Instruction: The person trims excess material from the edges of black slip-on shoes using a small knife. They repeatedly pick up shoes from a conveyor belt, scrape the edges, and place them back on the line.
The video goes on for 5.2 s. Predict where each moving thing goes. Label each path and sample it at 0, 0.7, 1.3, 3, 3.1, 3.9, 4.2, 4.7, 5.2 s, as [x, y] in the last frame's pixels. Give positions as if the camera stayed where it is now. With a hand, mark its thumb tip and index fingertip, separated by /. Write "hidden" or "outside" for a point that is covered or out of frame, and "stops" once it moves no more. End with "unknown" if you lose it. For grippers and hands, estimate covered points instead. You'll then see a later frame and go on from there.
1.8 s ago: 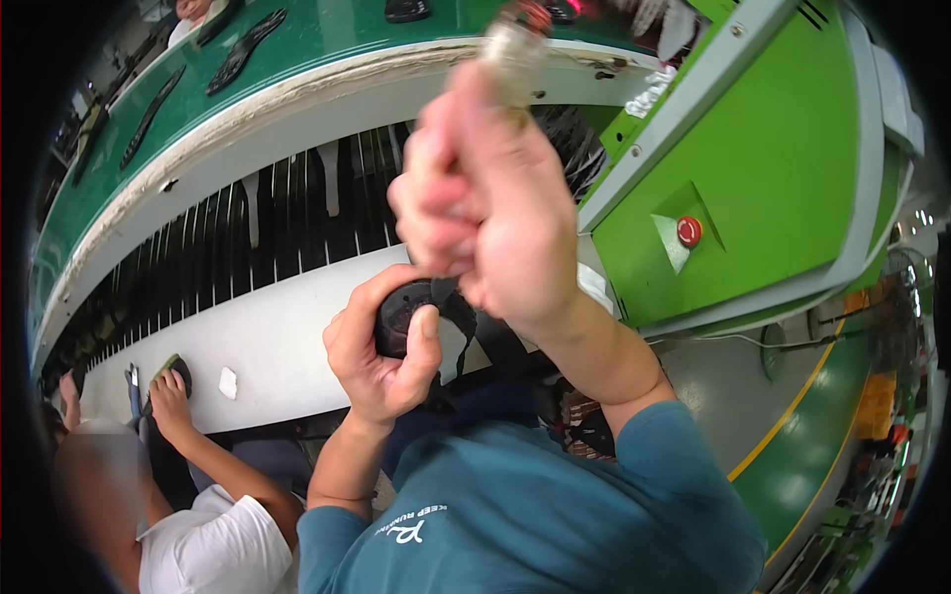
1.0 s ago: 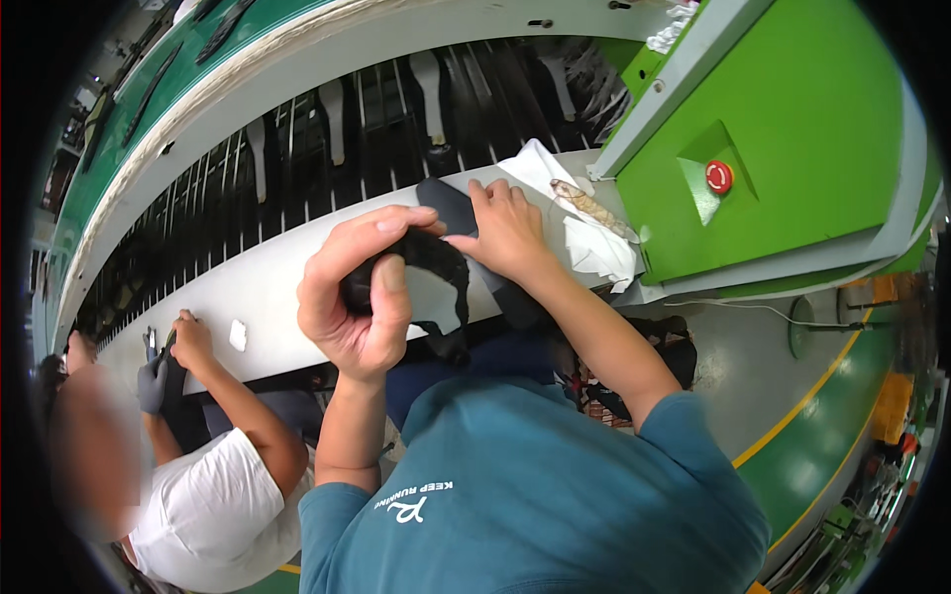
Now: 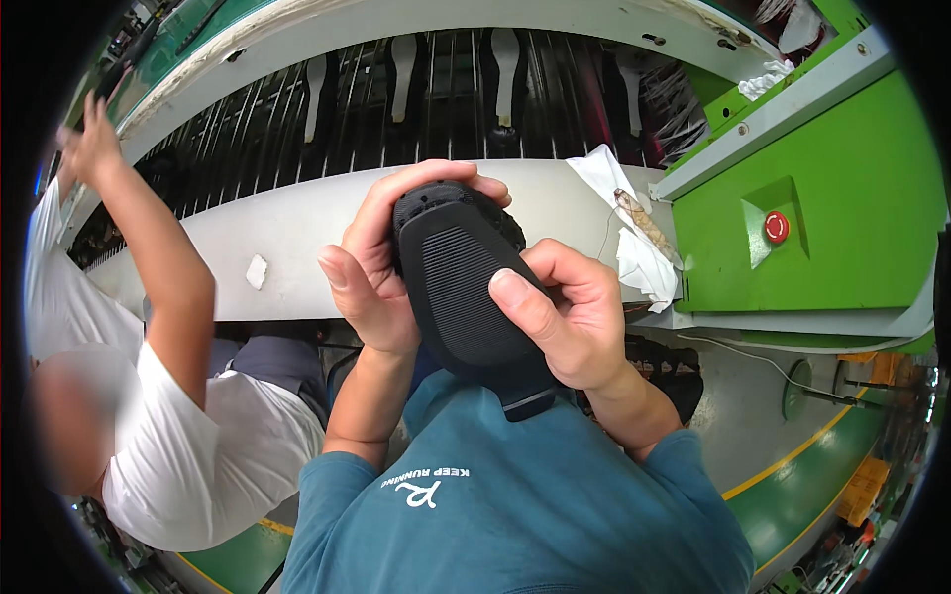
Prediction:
black and olive slip-on shoe: [453, 230] [452, 229] [452, 236] [439, 279] [439, 275] [455, 209] [462, 203] [466, 209] [407, 276]
black rubber sole: [473, 301] [467, 289] [466, 295] [448, 321] [448, 320] [447, 223] [444, 214] [468, 223] [412, 299]
left hand: [297, 257]/[457, 167] [310, 240]/[453, 166] [419, 255]/[456, 170] [459, 269]/[460, 222] [458, 266]/[460, 219] [367, 121]/[462, 102] [386, 104]/[473, 109] [417, 161]/[449, 123] [354, 290]/[384, 223]
right hand: [501, 282]/[501, 302] [497, 278]/[498, 301] [496, 286]/[498, 306] [485, 318]/[503, 325] [485, 316]/[504, 324] [441, 149]/[479, 163] [448, 137]/[484, 151] [447, 188]/[485, 180] [430, 289]/[460, 271]

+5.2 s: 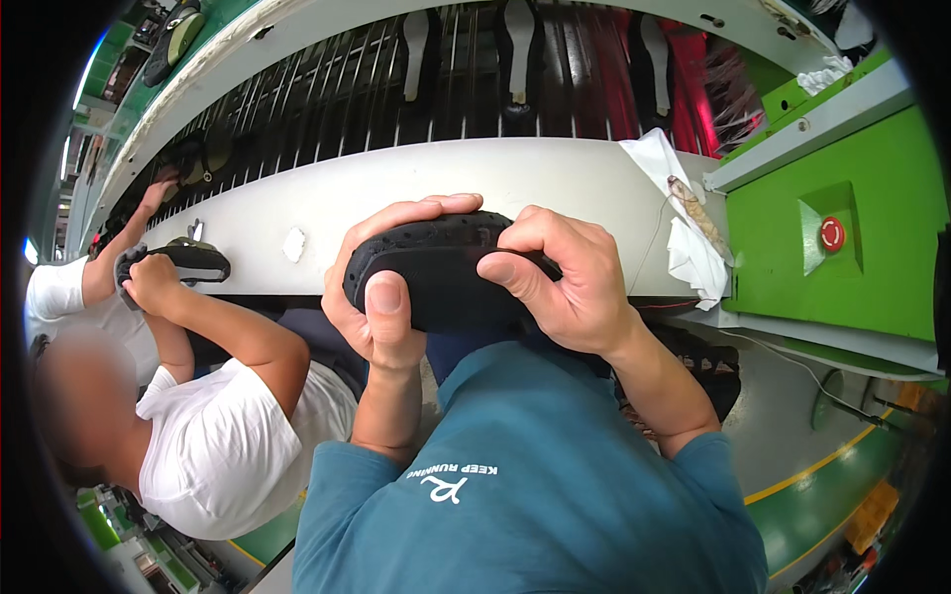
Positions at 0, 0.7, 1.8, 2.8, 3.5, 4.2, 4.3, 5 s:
black and olive slip-on shoe: [449, 260] [437, 282] [451, 281] [483, 204] [475, 233] [504, 295] stops
black rubber sole: [453, 290] [434, 320] [442, 308] [514, 253] [512, 290] [516, 316] [517, 317] [521, 335]
left hand: [389, 276]/[425, 202] [363, 328]/[391, 258] [332, 294]/[350, 251] [468, 169]/[392, 117] [496, 224]/[447, 125] [374, 222]/[512, 174] [376, 220]/[515, 176] [517, 310]/[513, 182]
right hand: [474, 275]/[507, 256] [432, 313]/[475, 291] [496, 321]/[519, 286] [526, 259]/[569, 203] [467, 342]/[526, 211] [545, 266]/[554, 247] [548, 264]/[558, 248] [542, 289]/[563, 267]

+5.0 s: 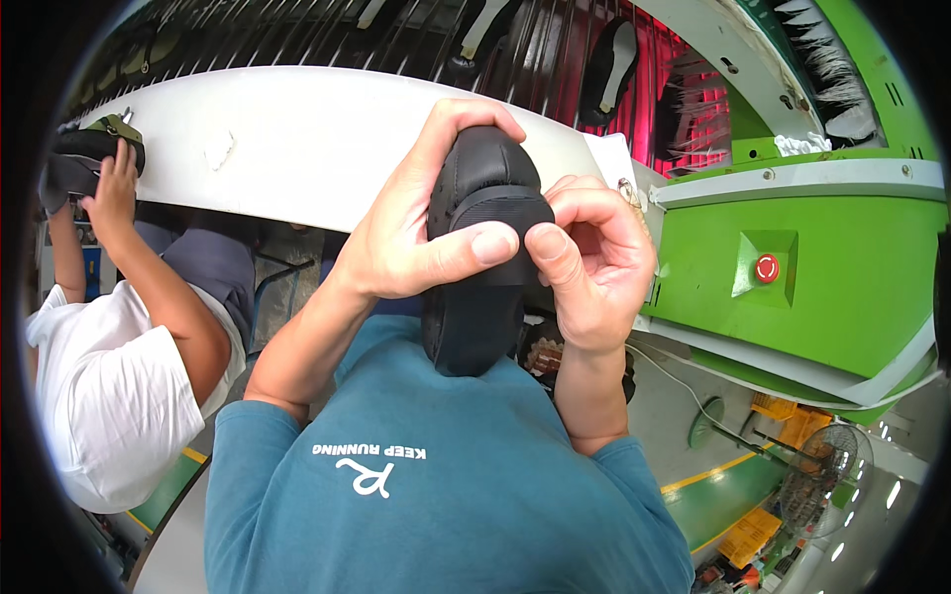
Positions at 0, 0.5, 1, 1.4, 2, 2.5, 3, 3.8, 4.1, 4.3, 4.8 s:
black and olive slip-on shoe: [478, 241] [479, 252] [482, 246] [478, 247] [432, 200] [417, 200] [420, 200] [456, 205] [453, 206] [454, 189] [488, 173]
black rubber sole: [484, 282] [501, 298] [521, 305] [528, 301] [427, 214] [394, 193] [413, 182] [480, 218] [477, 224] [470, 212] [508, 184]
left hand: [504, 249]/[509, 126] [496, 275]/[500, 150] [501, 259]/[498, 158] [480, 244]/[479, 153] [381, 209]/[368, 151] [378, 221]/[370, 172] [375, 227]/[372, 182] [424, 213]/[354, 156] [421, 213]/[351, 159] [426, 186]/[359, 128] [453, 231]/[432, 172]
right hand: [522, 236]/[544, 221] [507, 269]/[538, 245] [503, 269]/[530, 249] [487, 261]/[515, 236] [405, 204]/[421, 177] [399, 228]/[414, 200] [412, 239]/[448, 177] [476, 238]/[499, 224] [471, 231]/[499, 193] [476, 212]/[499, 168] [489, 200]/[585, 139]

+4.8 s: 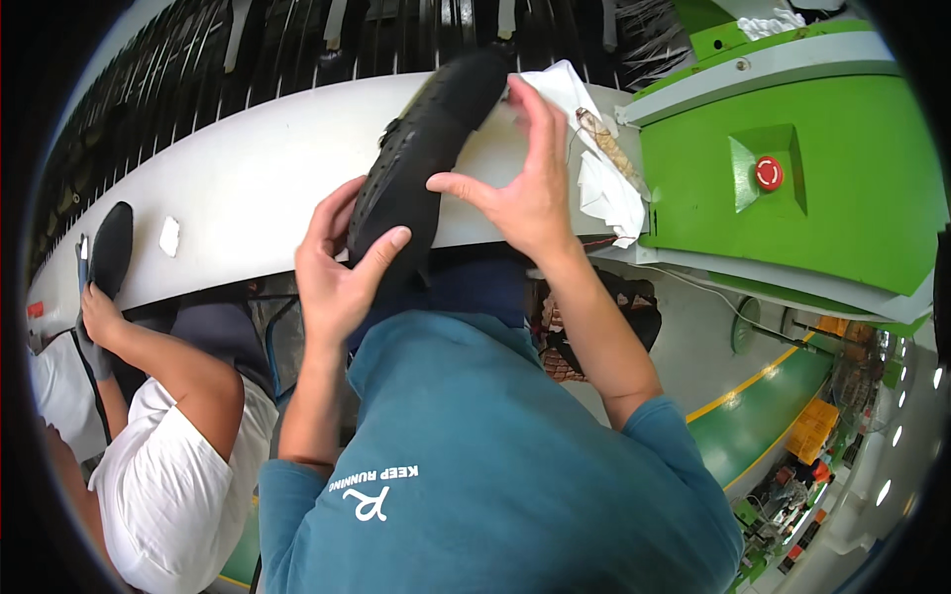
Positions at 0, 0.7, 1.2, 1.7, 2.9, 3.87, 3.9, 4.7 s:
black and olive slip-on shoe: [419, 160] [419, 184] [424, 174] [414, 167] hidden hidden hidden hidden
black rubber sole: [429, 174] [410, 209] [431, 189] [427, 177] hidden hidden hidden hidden
black rubber sole: hidden hidden hidden hidden hidden [157, 138] [184, 160] [437, 81]
black and olive slip-on shoe: [336, 27] [336, 27] [336, 27] [336, 27] [336, 27] [336, 27] [336, 27] [286, 26]
left hand: [405, 234]/[364, 179] [394, 231]/[379, 185] [378, 230]/[370, 185] [356, 220]/[346, 188] [314, 163]/[303, 151] [147, 221]/[180, 126] [135, 225]/[165, 120] outside
right hand: [432, 186]/[514, 83] [434, 193]/[466, 161] [449, 178]/[475, 138] [465, 144]/[462, 87] unknown

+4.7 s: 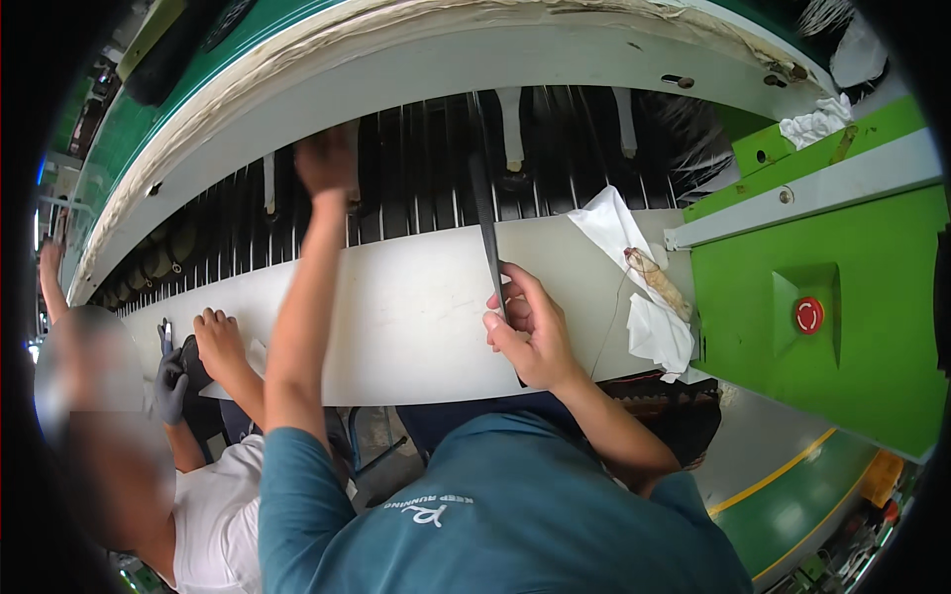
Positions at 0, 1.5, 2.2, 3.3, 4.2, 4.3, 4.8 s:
small knife with wrapped handle: [660, 285] [660, 285] [660, 285] [660, 285] [701, 315] [698, 323] [671, 369]
black rubber sole: [490, 245] [517, 248] [529, 254] [518, 301] stops
black and olive slip-on shoe: [345, 163] [445, 273] [443, 268] [417, 282] [377, 295] [373, 297] [361, 299]
white cloth: [643, 294] [643, 294] [643, 294] [659, 289] [671, 304] [663, 313] [655, 323]
left hand: [333, 120]/[327, 114] [502, 400]/[387, 301] [370, 360]/[341, 299] [331, 394]/[328, 329] [304, 405]/[312, 329] [302, 400]/[310, 325] [300, 393]/[313, 319]
right hand: [487, 323]/[500, 267] [507, 291]/[524, 246] [518, 297]/[531, 249] [677, 274]/[677, 245] [722, 282]/[723, 255] [718, 285]/[716, 258] [698, 305]/[697, 271]

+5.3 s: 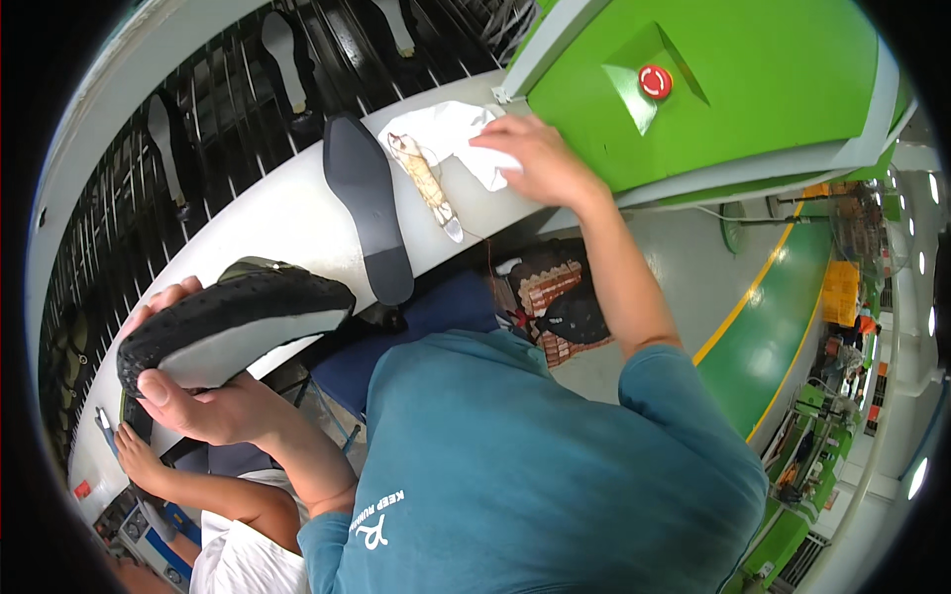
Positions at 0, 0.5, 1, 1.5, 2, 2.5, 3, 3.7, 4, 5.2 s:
black rubber sole: [369, 205] [369, 205] [369, 205] [369, 205] [369, 205] [369, 205] [369, 205] [369, 205] [369, 205] [362, 171]
black and olive slip-on shoe: [238, 330] [235, 323] [240, 326] [267, 301] [252, 301] [241, 333] [238, 315] [263, 314] [248, 319] [243, 306]
white cloth: [461, 138] [594, 183] [454, 315] [456, 319] [493, 263] hidden hidden hidden hidden hidden
left hand: [146, 378]/[143, 298] [137, 366]/[146, 277] [138, 362]/[142, 287] [155, 334]/[137, 295] [186, 346]/[177, 295] [206, 360]/[188, 311] [193, 354]/[175, 310] [141, 373]/[136, 296] [134, 378]/[138, 293] [221, 302]/[201, 246]
right hand: [496, 164]/[480, 137] [634, 129]/[615, 102] [470, 338]/[461, 302] [479, 335]/[468, 318] [509, 260]/[508, 256] [505, 255]/[502, 251] [504, 268]/[500, 263] [483, 311]/[480, 307] [488, 311]/[482, 309] [336, 154]/[344, 110]

